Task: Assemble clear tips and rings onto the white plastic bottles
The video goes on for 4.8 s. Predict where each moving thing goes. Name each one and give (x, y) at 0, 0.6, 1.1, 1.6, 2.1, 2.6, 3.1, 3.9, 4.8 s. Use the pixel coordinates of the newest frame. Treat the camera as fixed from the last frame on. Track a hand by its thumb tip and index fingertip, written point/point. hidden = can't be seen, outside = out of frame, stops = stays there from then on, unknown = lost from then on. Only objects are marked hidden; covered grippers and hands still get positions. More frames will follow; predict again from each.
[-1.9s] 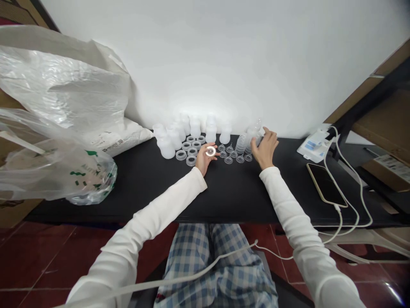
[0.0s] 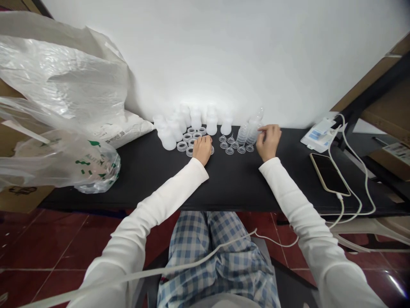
clear plastic ring: (211, 150) hidden hidden hidden hidden hidden (216, 144) (218, 142) (228, 142)
clear pointed tip: (271, 141) (272, 141) (272, 141) (272, 141) (272, 141) (270, 141) (274, 137) (278, 124) (230, 140)
left hand: (211, 142)/(213, 143) (208, 147)/(211, 138) (216, 146)/(218, 146) (217, 148)/(218, 146) (216, 148)/(218, 146) (214, 150)/(214, 143) (217, 148)/(217, 142) (213, 133)/(217, 140) (230, 145)/(227, 139)
right hand: (260, 134)/(257, 132) (221, 145)/(218, 142) (225, 142)/(223, 135) (221, 150)/(220, 153) (223, 148)/(221, 150) (272, 135)/(269, 137) (273, 140)/(275, 135) (278, 125)/(274, 120) (227, 142)/(232, 137)

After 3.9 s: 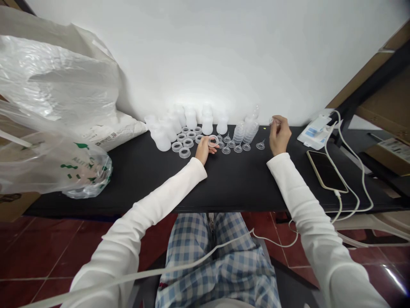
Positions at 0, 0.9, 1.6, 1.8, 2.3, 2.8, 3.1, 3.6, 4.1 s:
clear plastic ring: (213, 141) (223, 141) stops
clear pointed tip: (274, 121) (225, 139) (223, 143) stops
left hand: (209, 133)/(213, 139) (226, 145)/(223, 138) (223, 148)/(216, 143) (223, 148)/(217, 143) (225, 147)/(217, 144) (226, 147)/(217, 143) (225, 148)/(217, 144) (225, 142)/(218, 144) (227, 144)/(218, 145)
right hand: (274, 122)/(270, 118) (223, 142)/(228, 136) (221, 148)/(222, 140) (220, 147)/(222, 141) (220, 145)/(222, 141) (220, 147)/(222, 142) (220, 147)/(222, 143) stops

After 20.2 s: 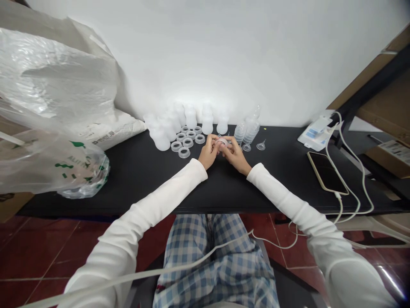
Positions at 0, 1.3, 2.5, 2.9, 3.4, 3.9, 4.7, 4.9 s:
white plastic bottle: (161, 139) (161, 139) (210, 142) (209, 144) (207, 148) stops
left hand: (223, 141)/(218, 141) (212, 132)/(211, 133) (205, 146)/(210, 137) (207, 147)/(212, 135) (211, 155)/(212, 139) stops
right hand: (221, 145)/(222, 140) (223, 146)/(227, 143) (231, 143)/(232, 140) (224, 150)/(226, 143) (228, 146)/(224, 142) (226, 148)/(227, 147) (222, 153)/(222, 139) (224, 152)/(218, 143)

